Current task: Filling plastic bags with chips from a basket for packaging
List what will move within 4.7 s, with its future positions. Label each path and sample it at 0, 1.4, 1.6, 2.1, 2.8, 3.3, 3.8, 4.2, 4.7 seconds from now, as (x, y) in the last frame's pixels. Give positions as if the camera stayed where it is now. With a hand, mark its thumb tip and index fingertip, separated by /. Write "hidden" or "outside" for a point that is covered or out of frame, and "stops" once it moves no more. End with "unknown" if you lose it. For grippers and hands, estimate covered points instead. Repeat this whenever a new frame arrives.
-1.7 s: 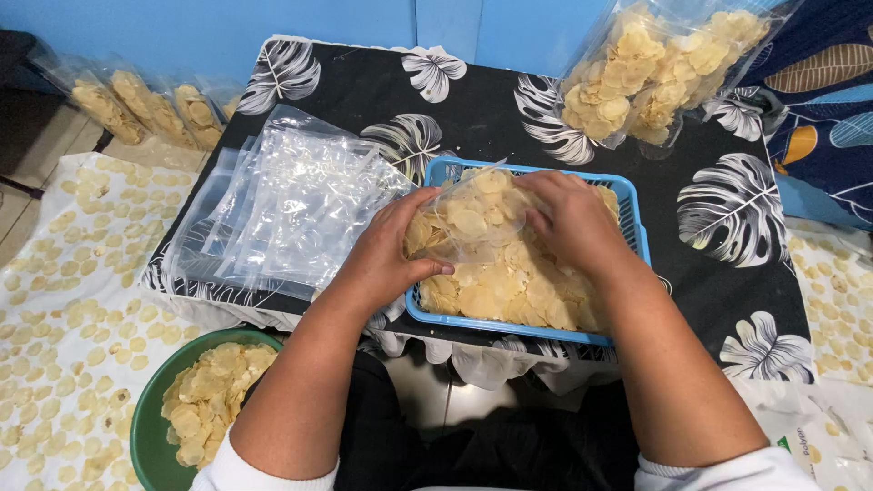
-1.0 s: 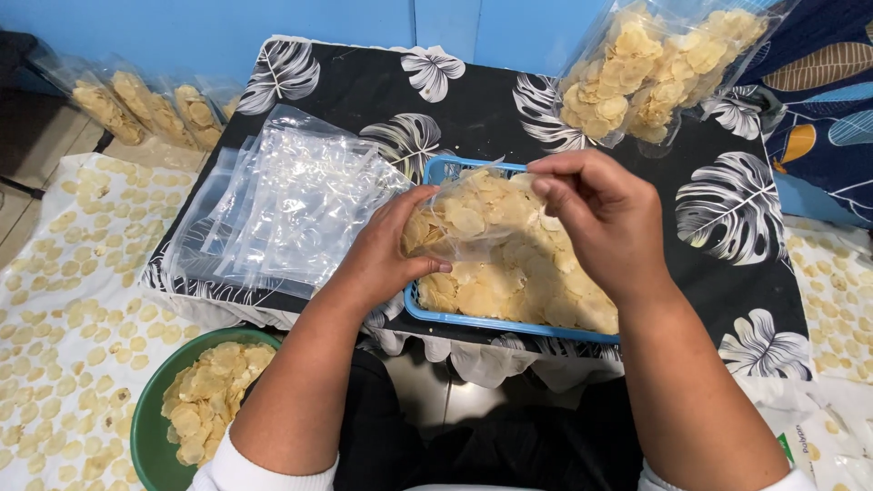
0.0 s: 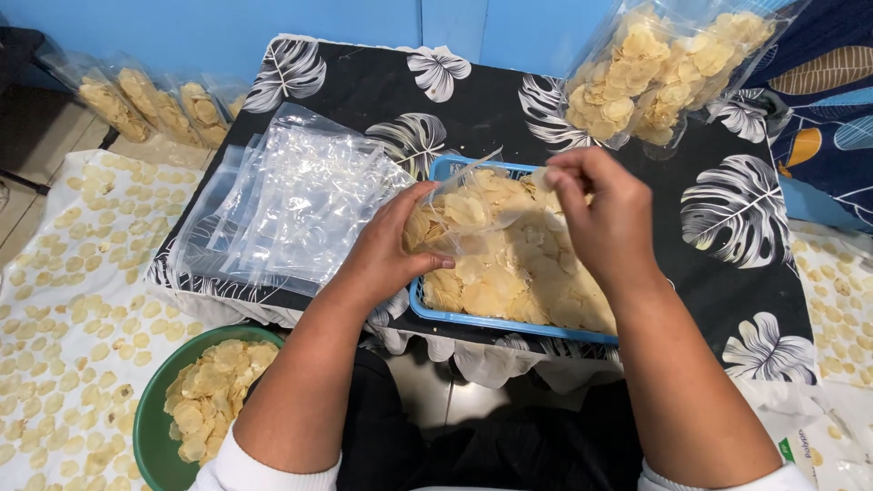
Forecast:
clear plastic bag with chips: (461, 213) (464, 214) (469, 221) (464, 232) (469, 238) (463, 214) (454, 208) stops
round yellow chip: hidden hidden hidden hidden hidden hidden hidden (551, 251) (561, 227)
left hand: (454, 270)/(434, 187) (452, 270)/(437, 189) (453, 273)/(443, 191) (456, 277)/(455, 196) (457, 280)/(466, 201) (451, 260)/(436, 183) stops
right hand: (552, 179)/(549, 164) (569, 166)/(580, 169) (517, 206)/(518, 205) (521, 220)/(506, 227) (538, 247)/(490, 242) (566, 241)/(550, 233) (568, 263)/(562, 255) (565, 244)/(559, 237) (578, 227)/(569, 214)

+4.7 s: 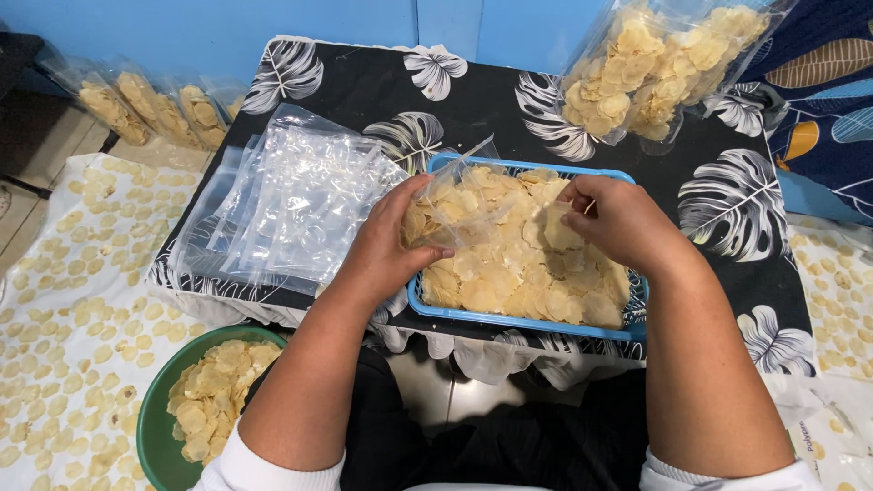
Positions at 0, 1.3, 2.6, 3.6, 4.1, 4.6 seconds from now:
clear plastic bag with chips: (453, 207) (462, 222) (424, 182) (427, 185) (442, 201) (454, 209)
round yellow chip: (558, 225) (471, 222) hidden hidden hidden hidden
small bunch of yellow chips: hidden hidden hidden (549, 218) (562, 157) (502, 194)
left hand: (454, 261)/(429, 183) (455, 272)/(445, 189) (441, 230)/(403, 169) (438, 233)/(402, 174) (443, 249)/(422, 179) (436, 257)/(432, 186)
right hand: (575, 225)/(566, 212) (496, 222)/(491, 215) (549, 279)/(535, 259) (559, 227)/(559, 214) (567, 165)/(576, 151) (518, 195)/(522, 172)

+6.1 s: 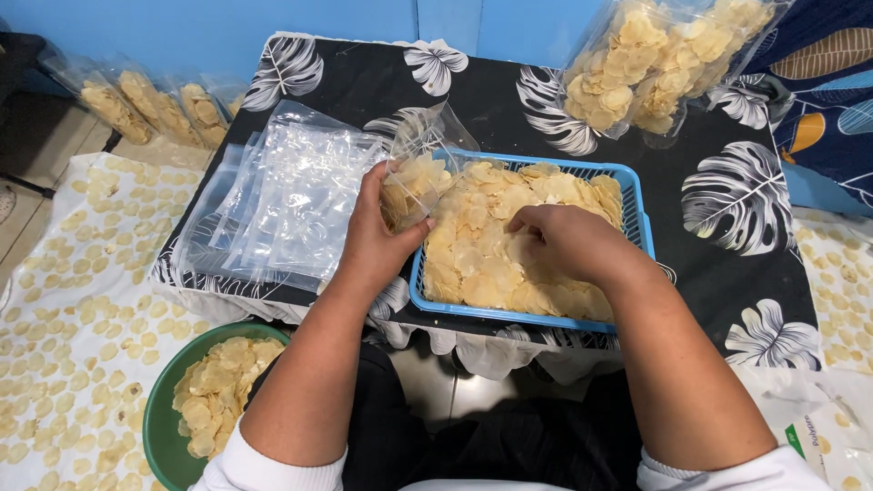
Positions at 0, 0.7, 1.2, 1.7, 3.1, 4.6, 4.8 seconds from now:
clear plastic bag with chips: (421, 177) (423, 177) (424, 180) (426, 180) (405, 165) (432, 205) (434, 206)
round yellow chip: hidden hidden hidden hidden hidden (470, 199) (434, 206)
left hand: (434, 225)/(395, 164) (436, 227)/(399, 166) (436, 228)/(400, 167) (437, 232)/(401, 168) (436, 218)/(382, 159) (423, 251)/(409, 189) (424, 251)/(409, 190)
right hand: (533, 247)/(520, 235) (567, 223)/(557, 207) (577, 221)/(570, 215) (559, 246)/(547, 238) (569, 223)/(553, 206) (490, 201)/(490, 189) (492, 204)/(476, 186)

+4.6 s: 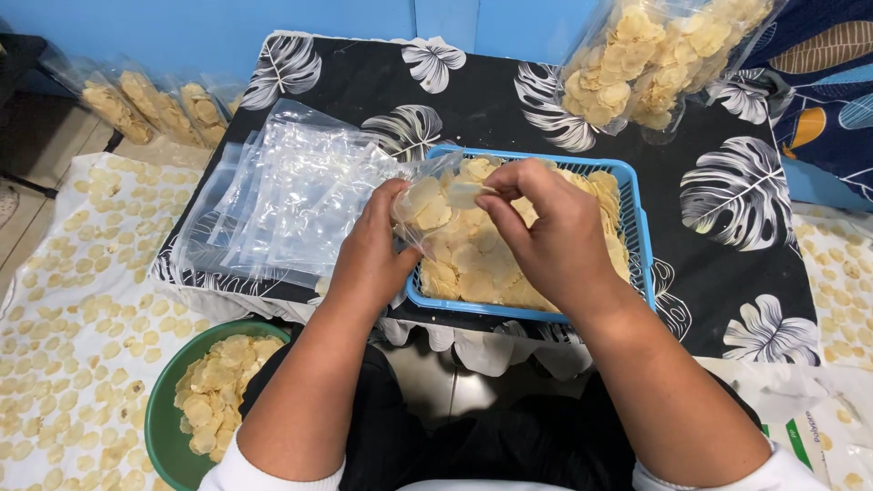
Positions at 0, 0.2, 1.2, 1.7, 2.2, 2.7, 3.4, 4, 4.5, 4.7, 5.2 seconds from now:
clear plastic bag with chips: (428, 202) (430, 203) (422, 196) (438, 200) (442, 204) (436, 198) (418, 186) (411, 194) (375, 158) (381, 172) (411, 206)
round yellow chip: (464, 195) (430, 203) hidden hidden hidden hidden hidden hidden hidden hidden hidden
round yellow chip: hidden hidden (507, 248) (514, 182) (447, 205) hidden hidden hidden hidden hidden hidden
left hand: (419, 249)/(404, 185) (420, 248)/(404, 187) (422, 238)/(401, 177) (431, 244)/(418, 175) (432, 244)/(417, 171) (430, 245)/(411, 177) (439, 240)/(375, 143) (449, 247)/(378, 143) (334, 170)/(338, 165) (332, 171)/(339, 166) (408, 227)/(384, 184)
right hand: (485, 197)/(485, 185) (487, 201)/(470, 182) (526, 238)/(528, 236) (534, 188)/(538, 167) (491, 207)/(471, 195) (484, 216)/(479, 154) (436, 199)/(436, 205) (457, 213)/(455, 216) (437, 194)/(431, 157) (432, 186)/(424, 141) (450, 209)/(436, 207)

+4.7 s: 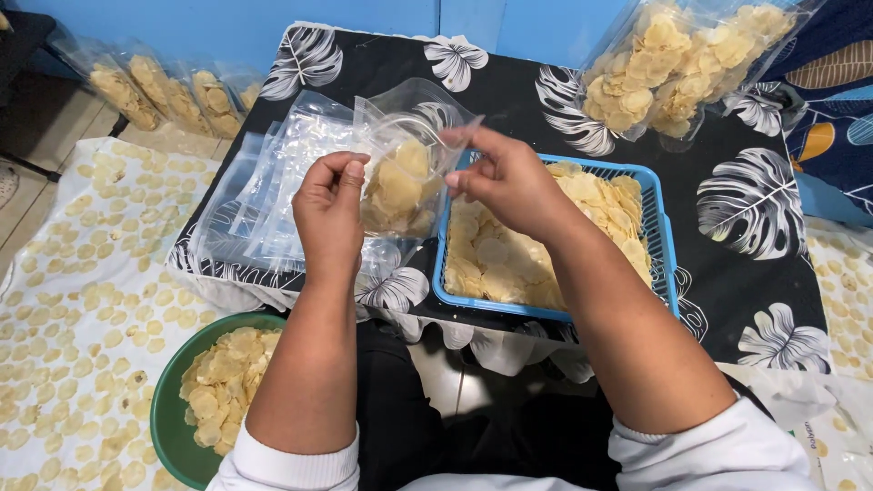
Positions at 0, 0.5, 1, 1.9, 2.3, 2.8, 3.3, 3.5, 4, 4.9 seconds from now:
clear plastic bag with chips: (406, 166) (434, 201) (457, 216) (461, 221) (438, 202) (423, 201) (426, 218) (430, 218) (439, 221) (427, 211)
round yellow chip: hidden hidden hidden (515, 203) (447, 210) (425, 206) hidden hidden hidden hidden
round yellow chip: hidden hidden hidden hidden hidden hidden (515, 214) (526, 202) (457, 204) hidden
left hand: (358, 163)/(365, 158) (432, 221)/(409, 179) (460, 257)/(442, 188) (464, 264)/(447, 192) (452, 242)/(418, 175) (445, 233)/(403, 168) (430, 266)/(406, 185) (428, 261)/(409, 190) (430, 271)/(414, 185) (429, 245)/(409, 193)
right hand: (457, 183)/(449, 138) (471, 207)/(458, 204) (518, 232)/(518, 224) (533, 197)/(531, 194) (539, 206)/(532, 196) (502, 259)/(498, 241) (542, 220)/(537, 220) (550, 210)/(544, 210) (481, 195)/(473, 191) (546, 281)/(531, 257)

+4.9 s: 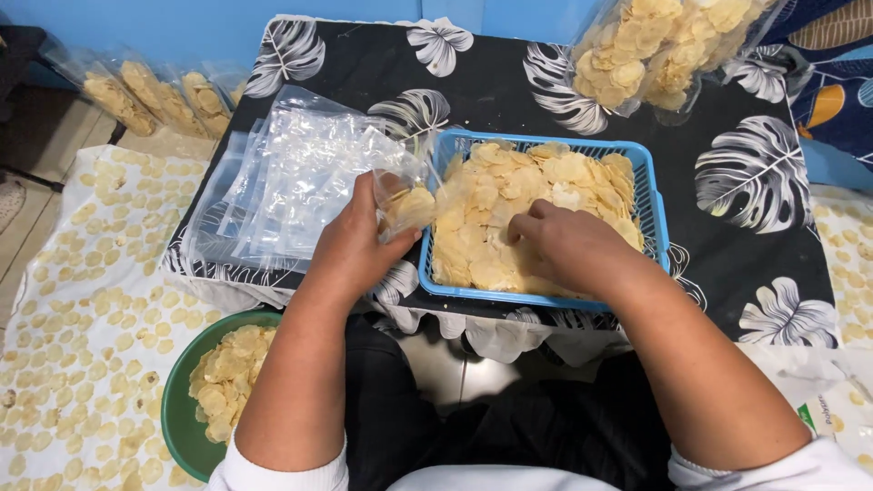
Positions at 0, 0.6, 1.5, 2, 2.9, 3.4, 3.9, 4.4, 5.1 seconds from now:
small bunch of yellow chips: hidden hidden hidden hidden hidden (552, 192) (425, 148) hidden hidden
right hand: (535, 265)/(519, 241) (521, 254)/(515, 248) (450, 152)/(433, 132) (520, 279)/(503, 241) (541, 240)/(530, 230) (570, 200)/(564, 189) (439, 162)/(431, 141) (527, 225)/(524, 222) (543, 247)/(540, 231)

